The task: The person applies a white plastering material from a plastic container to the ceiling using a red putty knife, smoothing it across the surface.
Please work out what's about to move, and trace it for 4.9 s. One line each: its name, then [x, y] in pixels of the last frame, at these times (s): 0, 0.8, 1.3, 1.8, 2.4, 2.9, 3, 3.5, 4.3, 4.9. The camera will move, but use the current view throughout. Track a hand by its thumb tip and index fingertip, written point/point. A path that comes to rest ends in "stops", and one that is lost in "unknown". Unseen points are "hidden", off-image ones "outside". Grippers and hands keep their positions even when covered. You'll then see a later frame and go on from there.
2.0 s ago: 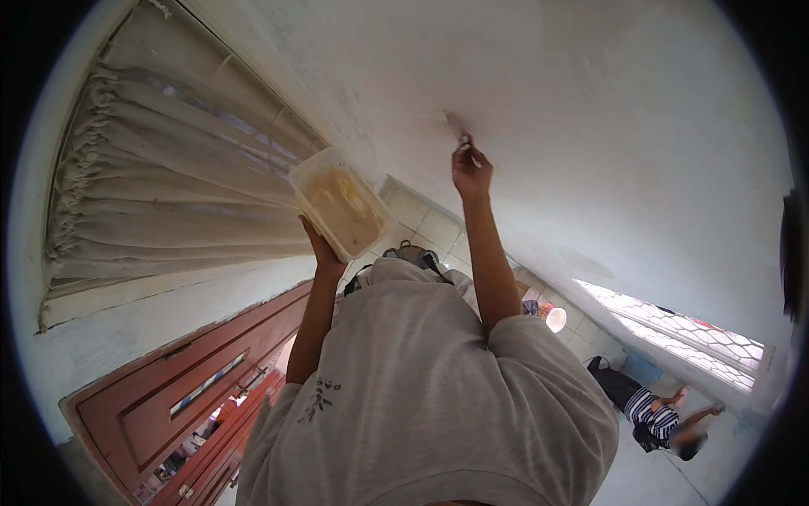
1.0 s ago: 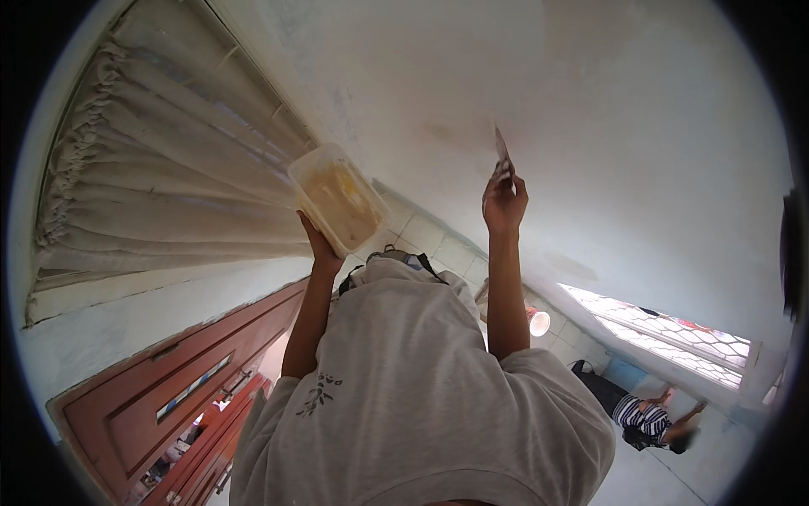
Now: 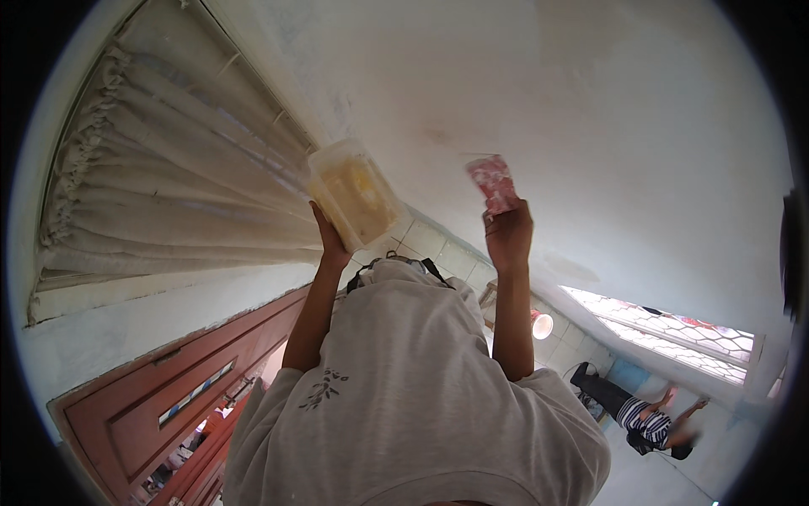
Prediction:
translucent plastic container: [354, 196] [372, 204] [347, 213] [325, 222] [341, 218] [355, 212] [355, 213] [348, 227] [337, 248] [335, 240]
red putty knife: [493, 183] [395, 204] [433, 201] [459, 152] [429, 190] [438, 191] [438, 194] [436, 187] [424, 183] [449, 187]
left hand: [312, 205]/[339, 189] [328, 200]/[361, 185] unknown
right hand: [514, 197]/[505, 187] [404, 206]/[411, 186] [448, 204]/[438, 201] [470, 165]/[470, 159] [442, 196]/[441, 194] [453, 209]/[463, 194] [456, 208]/[463, 191] [448, 206]/[447, 213] [429, 197]/[429, 195] [441, 198]/[445, 192]

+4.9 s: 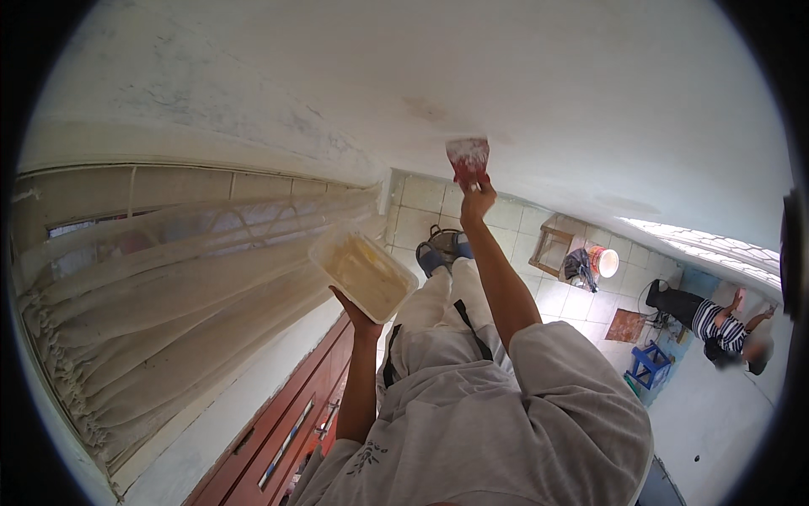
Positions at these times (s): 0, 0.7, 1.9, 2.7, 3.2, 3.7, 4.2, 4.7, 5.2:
translucent plastic container: [363, 271] [361, 274] [365, 273] [358, 275] [359, 272] [360, 269] [361, 271] [355, 266] [354, 257]
red putty knife: [469, 161] [475, 165] [453, 158] [429, 158] [445, 165] [448, 144] [422, 114] [412, 135] [480, 186]
left hand: [332, 290]/[352, 266] [334, 293]/[347, 267] [333, 290]/[351, 264] [328, 296]/[343, 269] [329, 290]/[347, 264] [330, 287]/[350, 261] [331, 289]/[353, 263] [326, 288]/[348, 261] [318, 284]/[339, 255]
right hand: [464, 177]/[466, 168] [474, 178]/[473, 175] [452, 168]/[453, 168] [431, 177]/[433, 171] [444, 173]/[444, 175] [448, 160]/[450, 158] [426, 144]/[429, 134] [424, 156]/[425, 154] [480, 194]/[481, 197]

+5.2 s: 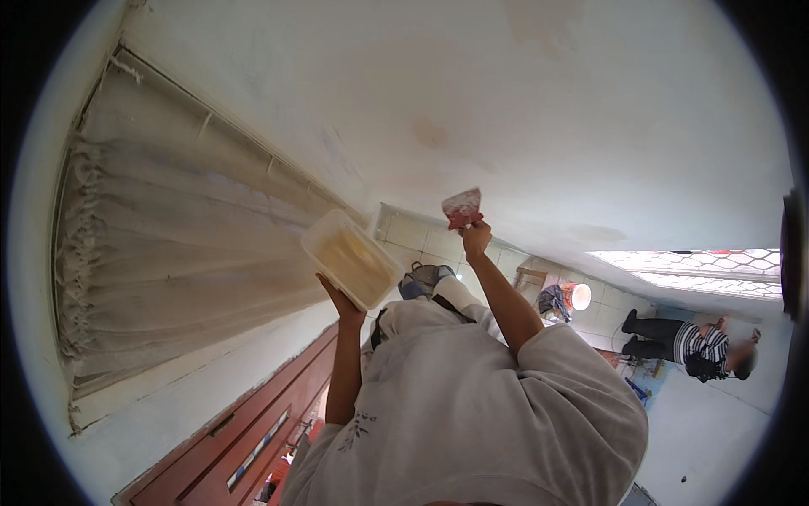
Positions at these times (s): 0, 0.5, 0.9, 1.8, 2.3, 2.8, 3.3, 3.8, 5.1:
translucent plastic container: [351, 259] [382, 235] [385, 235] [417, 245] [445, 244] [455, 247] [451, 252] hidden [446, 237]
red putty knife: [463, 209] [440, 211] [431, 229] [473, 183] [492, 166] [491, 159] [523, 119] [496, 204] [481, 202]
left hand: [317, 279]/[337, 258] [339, 245]/[365, 227] [342, 245]/[370, 225] [369, 219]/[403, 215] [397, 210]/[420, 211] [407, 214]/[434, 212] [403, 219]/[436, 214] unknown
right hand: [462, 216]/[463, 219] [467, 228]/[459, 212] [459, 239]/[454, 224] [479, 166]/[478, 156] [494, 144]/[495, 136] [511, 135]/[506, 136] [551, 126]/[545, 124] [529, 213]/[524, 196] [494, 183]/[497, 166]

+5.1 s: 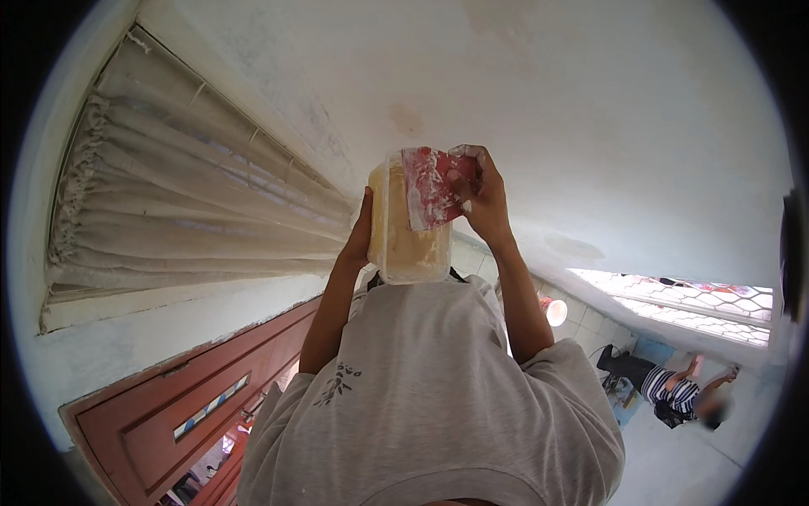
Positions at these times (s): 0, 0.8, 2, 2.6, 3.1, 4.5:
translucent plastic container: [407, 221] [403, 244] [340, 226] [336, 215] [339, 214] [368, 201]
red putty knife: [436, 187] [455, 120] [423, 150] [438, 146] [442, 126] [391, 148]
left hand: [366, 189]/[401, 190] [354, 210]/[390, 206] [301, 231]/[329, 217] [297, 220]/[325, 206] [298, 218]/[327, 207] [321, 189]/[359, 176]
right hand: [451, 170]/[457, 155] [477, 121]/[504, 108] [439, 160]/[429, 151] [446, 154]/[436, 137] [452, 137]/[442, 122] [406, 160]/[416, 163]

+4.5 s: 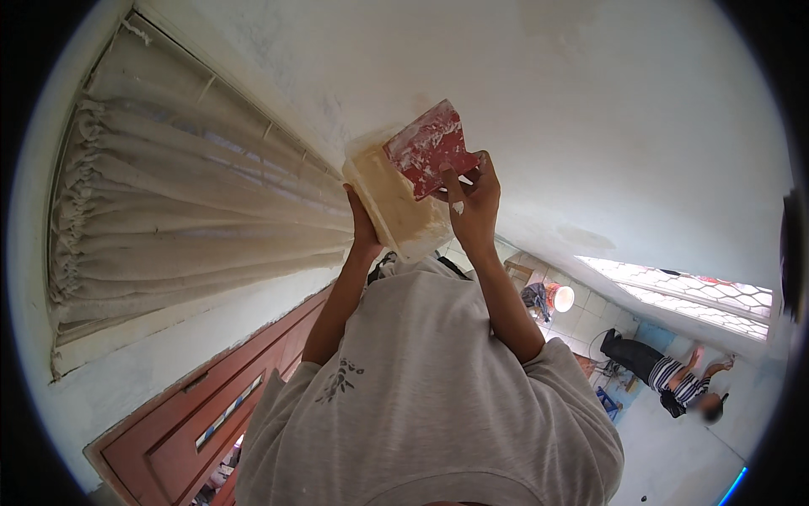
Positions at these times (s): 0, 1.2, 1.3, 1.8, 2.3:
translucent plastic container: [393, 199] [396, 201] [397, 200] [390, 199] [331, 225]
red putty knife: [430, 149] [414, 152] [417, 151] [445, 141] [348, 80]
left hand: [344, 187]/[382, 172] [357, 188]/[392, 172] [358, 188]/[392, 173] [338, 204]/[367, 180] [291, 249]/[307, 222]
right hand: [447, 163]/[455, 165] [440, 166]/[442, 163] [443, 165]/[445, 160] [468, 159]/[469, 150] [366, 95]/[363, 89]

